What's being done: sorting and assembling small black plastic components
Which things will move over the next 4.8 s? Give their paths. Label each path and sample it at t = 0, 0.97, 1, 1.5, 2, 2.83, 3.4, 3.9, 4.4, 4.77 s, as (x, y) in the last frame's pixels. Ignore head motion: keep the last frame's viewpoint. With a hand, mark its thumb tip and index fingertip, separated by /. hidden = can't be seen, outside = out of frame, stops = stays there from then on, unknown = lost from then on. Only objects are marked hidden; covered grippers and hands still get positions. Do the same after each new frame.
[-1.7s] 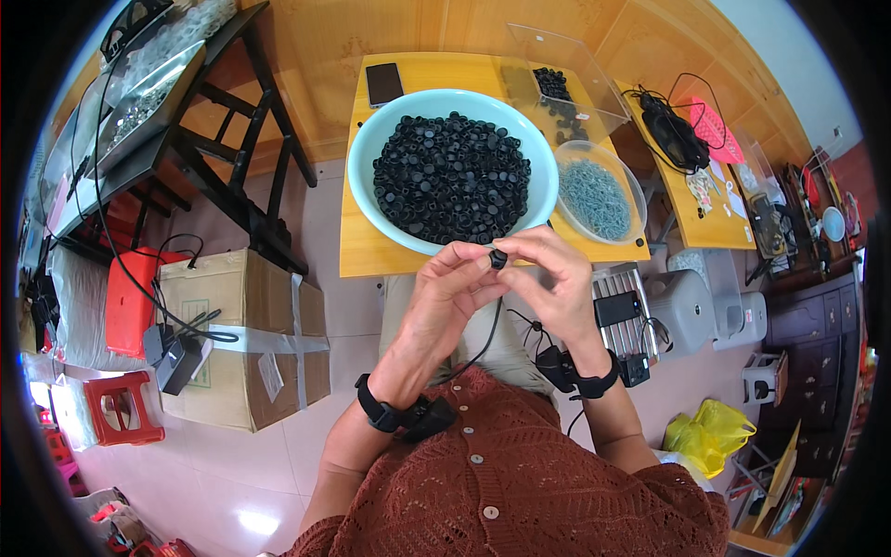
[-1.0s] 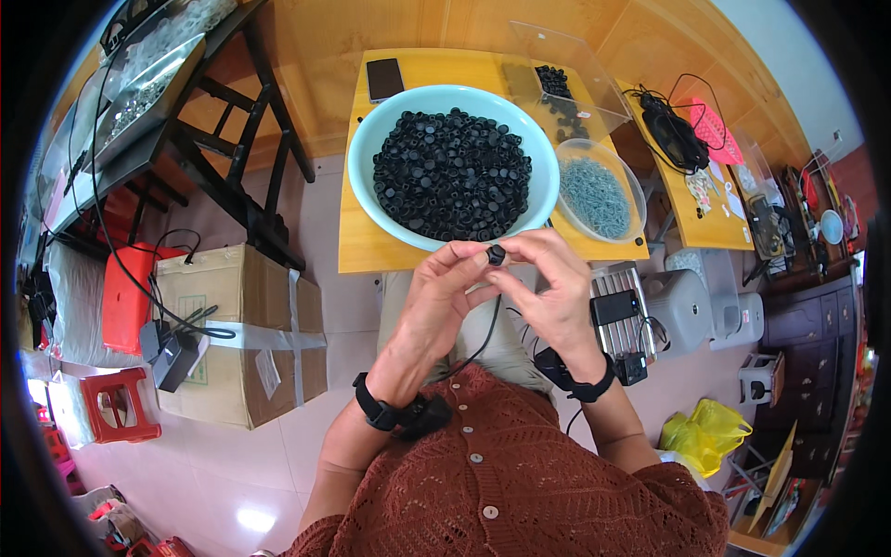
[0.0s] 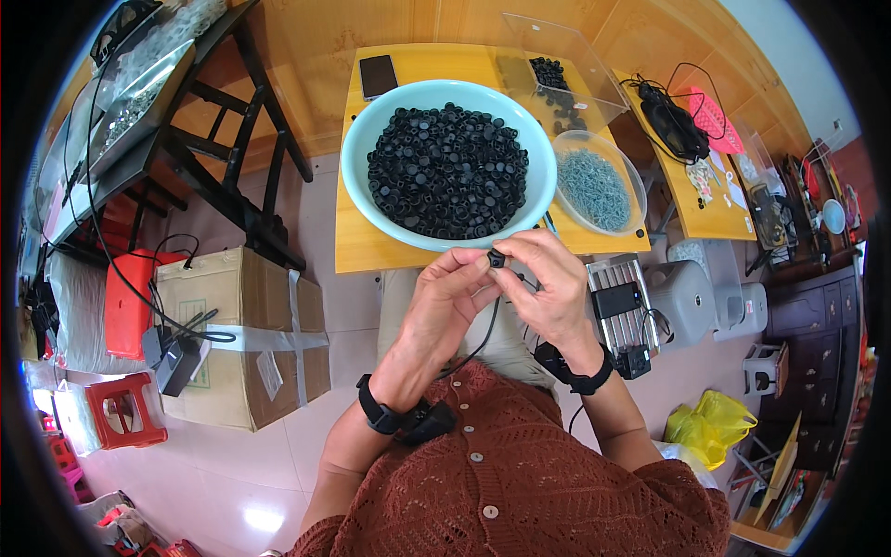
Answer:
small black plastic assembly: (496, 258) (495, 256) (496, 256) (501, 249) (499, 248) (495, 251) (493, 246) (574, 132) hidden hidden
left hand: (479, 260)/(483, 255) (479, 259)/(482, 258) (479, 259)/(481, 258) (480, 255)/(488, 253) (482, 254)/(483, 249) (478, 255)/(491, 245) (477, 250)/(479, 238) (445, 226)/(438, 211) (217, 302)/(183, 251) (213, 303)/(188, 256)
right hand: (505, 265)/(506, 245) (499, 268)/(504, 242) (500, 266)/(508, 239) (500, 263)/(505, 236) (499, 264)/(503, 232) (497, 262)/(505, 233) (498, 261)/(501, 234) (571, 144)/(579, 121) (577, 159)/(576, 152) (672, 175)/(675, 62)

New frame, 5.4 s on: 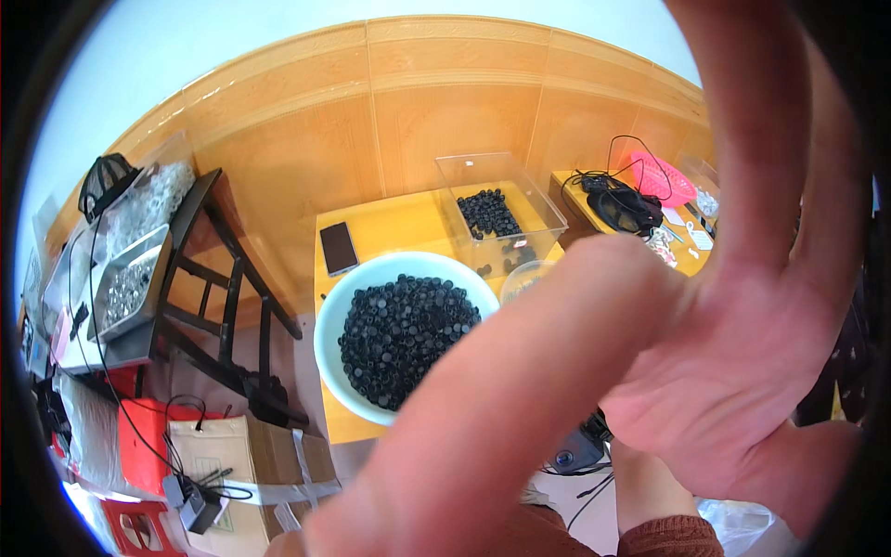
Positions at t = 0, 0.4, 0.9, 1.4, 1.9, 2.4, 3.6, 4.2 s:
left hand: (201, 495)/(172, 468) (224, 499)/(197, 477) outside/(166, 543) (221, 526)/(214, 505) (400, 367)/(405, 359) (415, 362)/(417, 354) (428, 367)/(425, 363) (429, 368)/(425, 365)
right hand: (356, 443)/(400, 141) (443, 303)/(467, 87) (441, 325)/(433, 317) (420, 350)/(421, 341) (429, 352)/(422, 346) (430, 366)/(425, 357) (523, 325)/(523, 320) (554, 326)/(554, 324)

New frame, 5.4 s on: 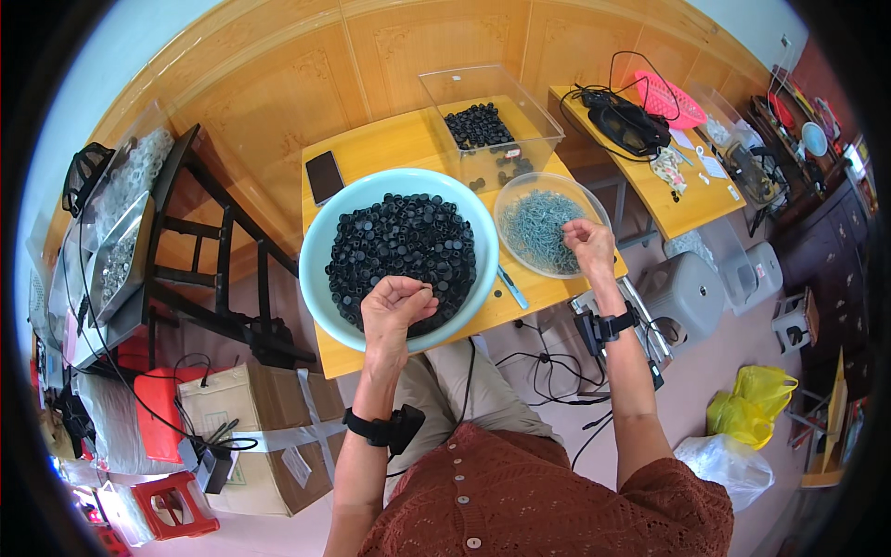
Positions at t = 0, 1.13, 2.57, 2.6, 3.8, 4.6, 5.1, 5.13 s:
small black plastic insert: hidden (435, 320) (449, 343) (449, 344) (493, 330) (472, 328) (466, 342) (466, 343)
tiny metal spring: (565, 228) (441, 326) (449, 353) (450, 354) hidden hidden hidden hidden
left hand: (426, 291)/(421, 285) (424, 324)/(432, 308) (439, 345)/(446, 330) (440, 346)/(447, 331) (429, 308)/(423, 299) (433, 346)/(432, 326) (435, 342)/(445, 322) (435, 342)/(445, 322)
right hand: (570, 240)/(566, 227) (450, 328)/(446, 320) (459, 350)/(459, 344) (460, 353)/(460, 347) (490, 341)/(503, 322) (476, 341)/(475, 320) (469, 352)/(466, 335) (469, 352)/(466, 335)

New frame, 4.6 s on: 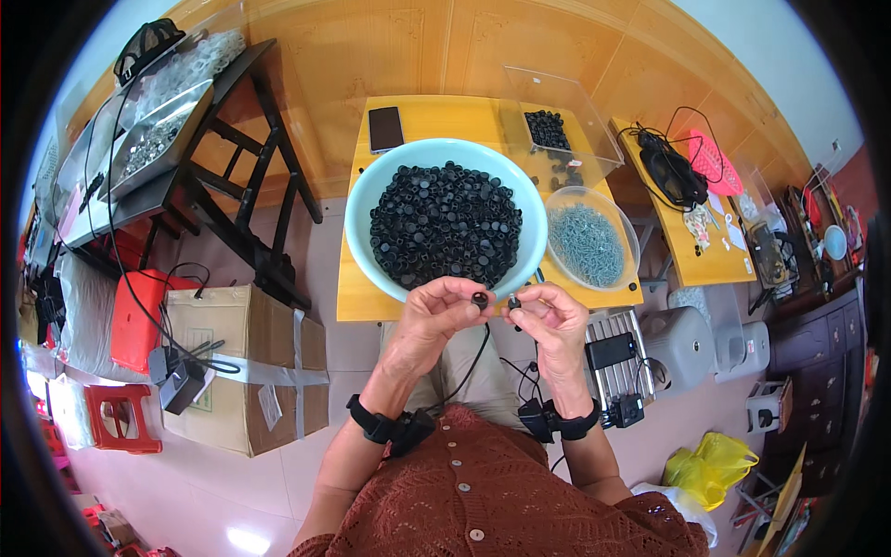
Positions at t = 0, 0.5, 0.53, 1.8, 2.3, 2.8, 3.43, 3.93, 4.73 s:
small black plastic insert: (514, 302) (512, 311) (512, 312) (507, 313) (510, 312) (512, 311) (506, 317) stops
small black plastic cap: (480, 299) (490, 304) (489, 304) (498, 308) stops
left hand: (473, 310)/(477, 290) (479, 305)/(491, 289) (479, 305)/(492, 289) (486, 308)/(497, 294) (485, 310)/(495, 295) (490, 319)/(499, 296) (484, 319)/(495, 298) stops

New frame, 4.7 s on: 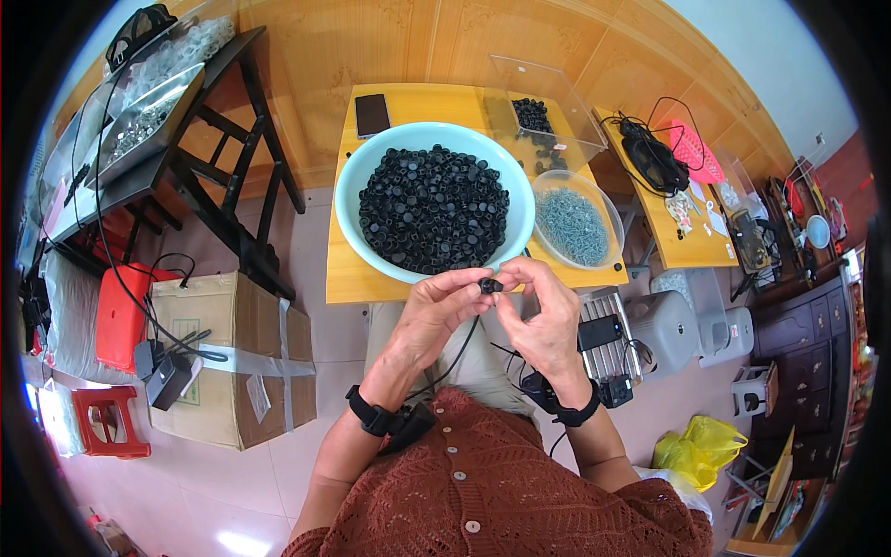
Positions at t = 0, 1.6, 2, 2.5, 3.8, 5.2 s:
small black plastic cap: (487, 285) (486, 285) (486, 285) (486, 285) (487, 290) (480, 309)
right hand: (506, 294)/(508, 266) (501, 296)/(502, 288) (502, 295)/(501, 287) (502, 298)/(503, 290) (501, 299)/(499, 293) (491, 323)/(489, 285)

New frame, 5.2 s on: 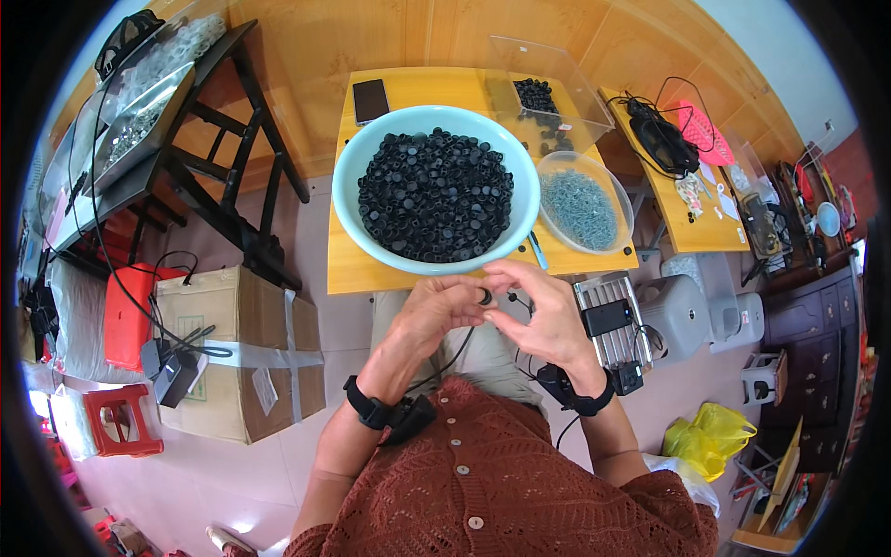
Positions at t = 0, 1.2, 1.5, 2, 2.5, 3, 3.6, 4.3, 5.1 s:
small black plastic cap: (484, 297) (485, 297) (484, 295) (486, 288) (488, 280) (491, 281) (490, 275) (487, 267) (487, 277)
left hand: (477, 291)/(489, 285) (475, 294)/(485, 288) (472, 291)/(484, 283) (478, 289)/(488, 282) (473, 283)/(484, 274) (475, 278)/(493, 282) stops
right hand: (495, 313)/(492, 273) (485, 303)/(485, 288) (483, 304)/(482, 285) (485, 298)/(481, 282) (491, 295)/(492, 267) (495, 289)/(497, 264) (491, 284)/(495, 259) (483, 280)/(486, 253) (494, 273)/(488, 267)

